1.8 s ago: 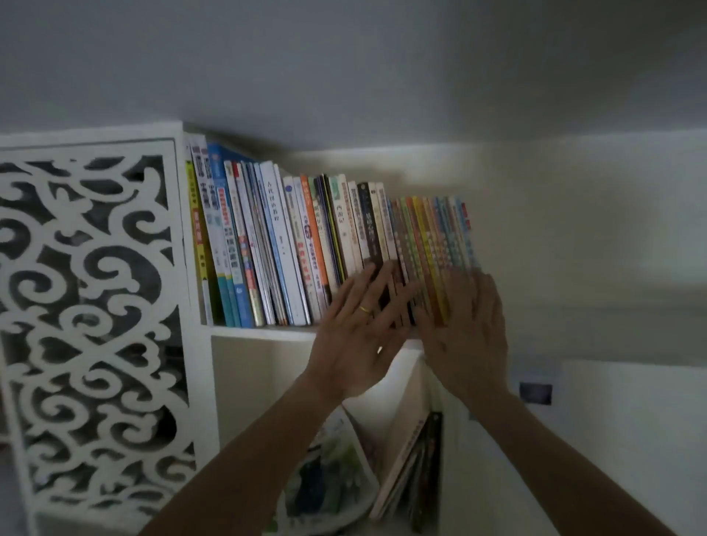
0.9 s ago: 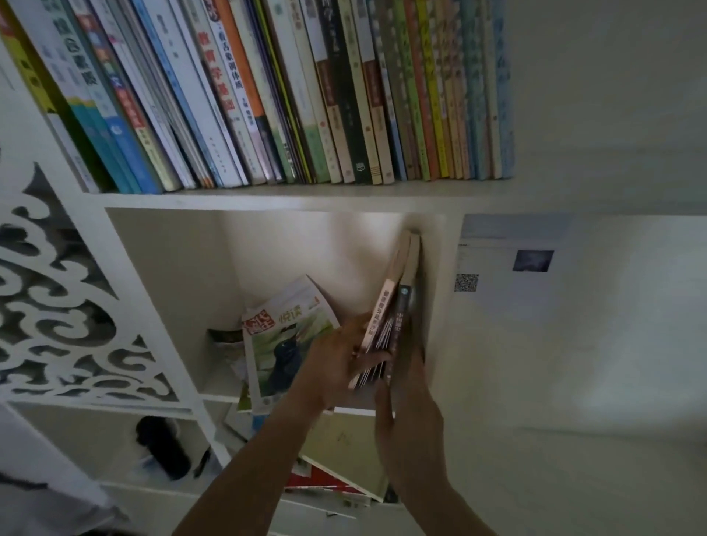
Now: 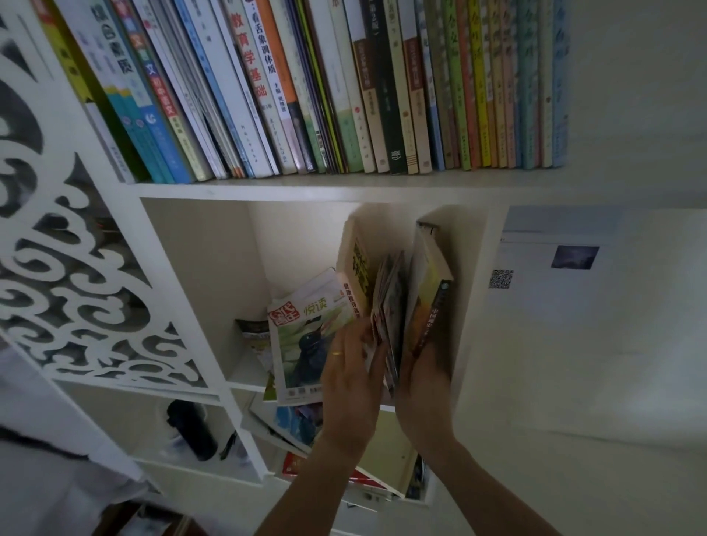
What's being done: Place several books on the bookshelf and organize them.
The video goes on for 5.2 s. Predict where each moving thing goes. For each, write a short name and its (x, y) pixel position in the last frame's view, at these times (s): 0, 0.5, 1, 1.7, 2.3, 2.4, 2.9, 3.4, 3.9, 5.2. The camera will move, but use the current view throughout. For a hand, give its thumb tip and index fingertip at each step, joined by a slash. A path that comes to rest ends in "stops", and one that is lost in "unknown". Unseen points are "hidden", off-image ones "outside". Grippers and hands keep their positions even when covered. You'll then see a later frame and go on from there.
stack of thin Mulan picture books: (388, 315) (371, 313) (321, 381) outside outside outside outside outside hidden hidden
peach salad recipe book: (353, 282) (296, 351) (296, 351) (296, 351) (296, 351) (296, 351) (296, 351) (296, 351) (296, 351) (309, 275)
yellow-green history book with dark spine: (429, 293) (391, 293) (381, 326) (375, 348) (375, 348) (375, 348) (375, 348) (375, 348) (375, 348) (335, 283)
left hand: (383, 342)/(370, 322) (392, 336)/(377, 320) (314, 386)/(296, 368) outside/(457, 490) outside outside outside outside/(565, 533) (290, 418)/(283, 419) (296, 325)/(309, 318)
right hand: (406, 354)/(407, 359) (400, 357)/(407, 345) (389, 357)/(390, 357) outside outside outside outside outside (359, 409)/(364, 377) (331, 334)/(343, 296)

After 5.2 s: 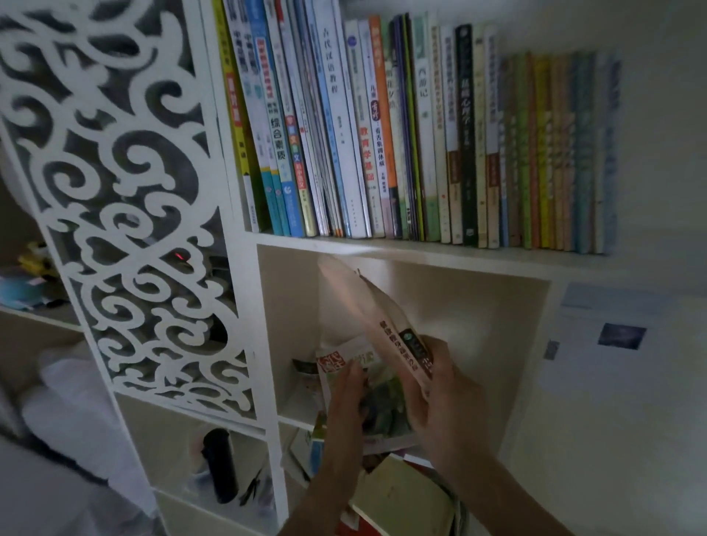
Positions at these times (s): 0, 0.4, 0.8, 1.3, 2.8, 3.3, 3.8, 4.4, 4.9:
peach salad recipe book: (373, 323) (413, 306) outside outside (570, 12) (344, 52) (325, 55) (327, 54) (408, 24)
yellow-green history book with dark spine: (403, 332) (481, 258) outside outside (645, 13) (417, 70) (396, 86) (401, 87) (481, 75)
white book with red deer: (612, 155) (612, 155) (612, 155) (612, 155) (612, 155) (612, 155) (612, 155) (612, 155) (680, 166)
bunch of colorful paperbacks: (528, 149) (528, 149) (528, 149) (528, 149) (528, 149) (492, 169) (490, 172) (496, 172) (563, 166)
left hand: (365, 365)/(373, 361) (394, 313)/(393, 303) outside outside outside/(654, 61) (464, 144)/(380, 96) (431, 153)/(360, 102) (437, 153)/(362, 94) (513, 141)/(455, 62)
right hand: (397, 377)/(414, 343) (428, 308)/(475, 274) outside outside (610, 119)/(655, 94) (467, 165)/(602, 81) (457, 173)/(567, 88) (463, 170)/(573, 86) (526, 144)/(667, 64)

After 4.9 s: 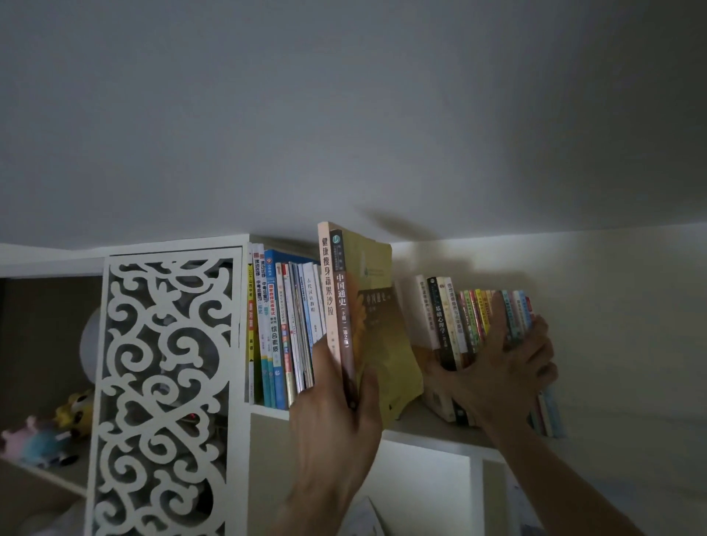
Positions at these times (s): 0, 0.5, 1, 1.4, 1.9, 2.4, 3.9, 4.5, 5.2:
peach salad recipe book: (329, 304) (389, 324) (396, 333) (386, 343) stops
yellow-green history book with dark spine: (370, 326) (401, 327) (409, 335) (397, 346) stops
magazine with bird cover: (362, 519) (362, 519) (362, 519) (362, 519) (362, 519) outside outside outside outside
white book with red deer: (541, 365) (576, 362) (545, 348) (521, 356) stops
bunch of colorful paperbacks: (482, 354) (512, 353) (481, 349) (463, 347) (454, 353) stops
left hand: (375, 370)/(340, 333) (416, 364)/(398, 355) (430, 368)/(402, 352) (431, 360)/(411, 316) (410, 387)/(397, 339) outside outside outside outside
right hand: (428, 349)/(505, 303) (458, 358)/(538, 298) (455, 347)/(549, 336) (437, 347)/(526, 327) (423, 386)/(475, 347) outside outside outside outside

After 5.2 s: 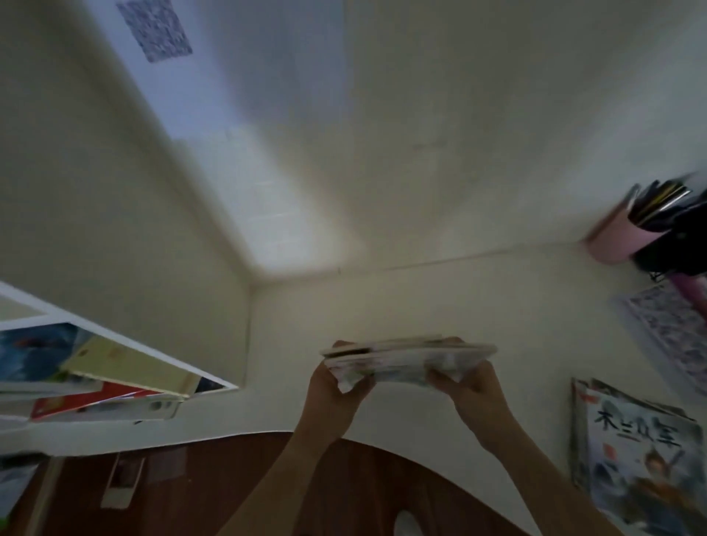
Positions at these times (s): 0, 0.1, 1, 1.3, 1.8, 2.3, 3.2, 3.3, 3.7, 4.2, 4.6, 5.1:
magazine with bird cover: (409, 360) (412, 370) (397, 346) (418, 340) (415, 326) (443, 328) hidden hidden hidden hidden hidden hidden
dark land-animals magazine: (353, 353) (388, 357) (364, 347) (381, 360) (392, 340) (420, 328) hidden hidden hidden hidden hidden hidden
purple and green pair of children's books: (392, 343) (393, 353) (359, 323) (355, 330) (377, 358) (376, 364) hidden hidden hidden hidden hidden hidden
left hand: (370, 376)/(365, 352) (374, 379)/(364, 350) (360, 325)/(387, 339) (378, 357)/(382, 342) (388, 356)/(385, 338) (361, 367)/(355, 350) unknown
right hand: (424, 367)/(427, 349) (427, 375)/(426, 353) (363, 392)/(396, 350) (438, 366)/(429, 352) (401, 378)/(402, 338) (426, 383)/(444, 331) unknown

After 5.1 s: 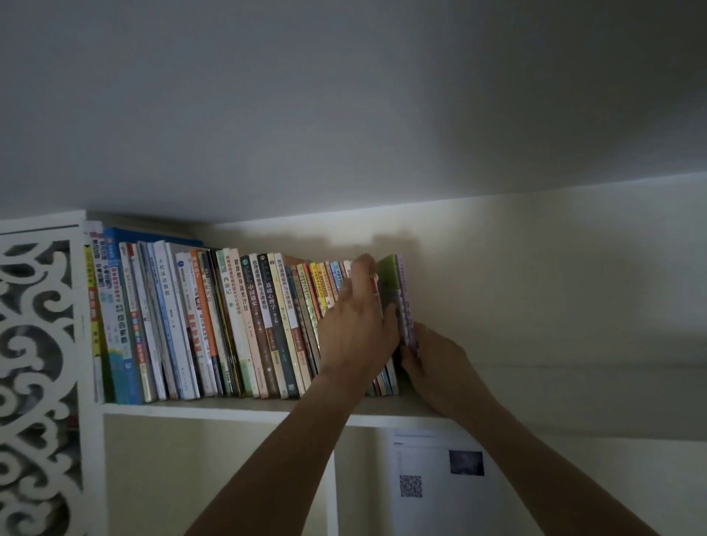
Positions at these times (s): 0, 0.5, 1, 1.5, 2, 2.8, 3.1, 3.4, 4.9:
purple and green pair of children's books: (400, 315) (389, 315) (379, 316) (368, 316) stops
white book with red deer: (382, 320) (397, 297) (393, 342) (376, 319) stops
left hand: (388, 300)/(373, 270) (350, 234)/(312, 194) (402, 299)/(357, 252) (416, 431)/(400, 388) outside outside outside outside outside
right hand: (403, 344)/(403, 339) (408, 352)/(400, 352) (399, 387)/(397, 351) (438, 435)/(433, 411) outside outside outside outside outside

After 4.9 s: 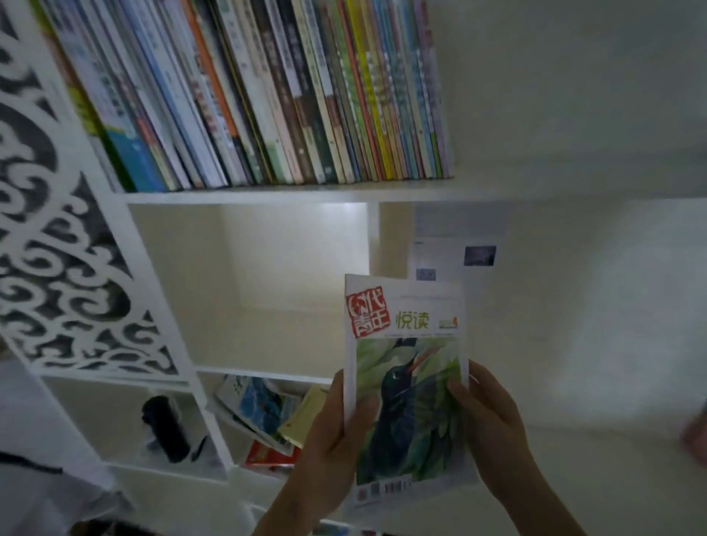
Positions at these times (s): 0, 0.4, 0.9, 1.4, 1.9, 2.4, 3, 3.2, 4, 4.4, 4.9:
magazine with bird cover: (407, 392) (115, 191) (240, 55) outside (525, 36) (450, 21) (424, 27) stops
dark land-animals magazine: hidden hidden (168, 8) outside (457, 51) (367, 38) (100, 39) (81, 24) (153, 83) (149, 66) (174, 58)
left hand: (369, 393)/(371, 366) (197, 266)/(164, 215) (243, 116)/(216, 92) (500, 77)/(460, 6) (476, 102)/(456, 79) (382, 103)/(331, 27) (58, 32)/(96, 53) (22, 6)/(95, 37) (123, 127)/(113, 61) (128, 117)/(112, 47) (145, 78)/(149, 38)
right hand: (450, 386)/(445, 369) (296, 196)/(298, 176) (344, 89)/(367, 64) (468, 23)/(486, 30) (491, 86)/(502, 58) (443, 77)/(449, 90) (213, 87)/(271, 24) (221, 93)/(271, 28) (256, 97)/(295, 25) stops

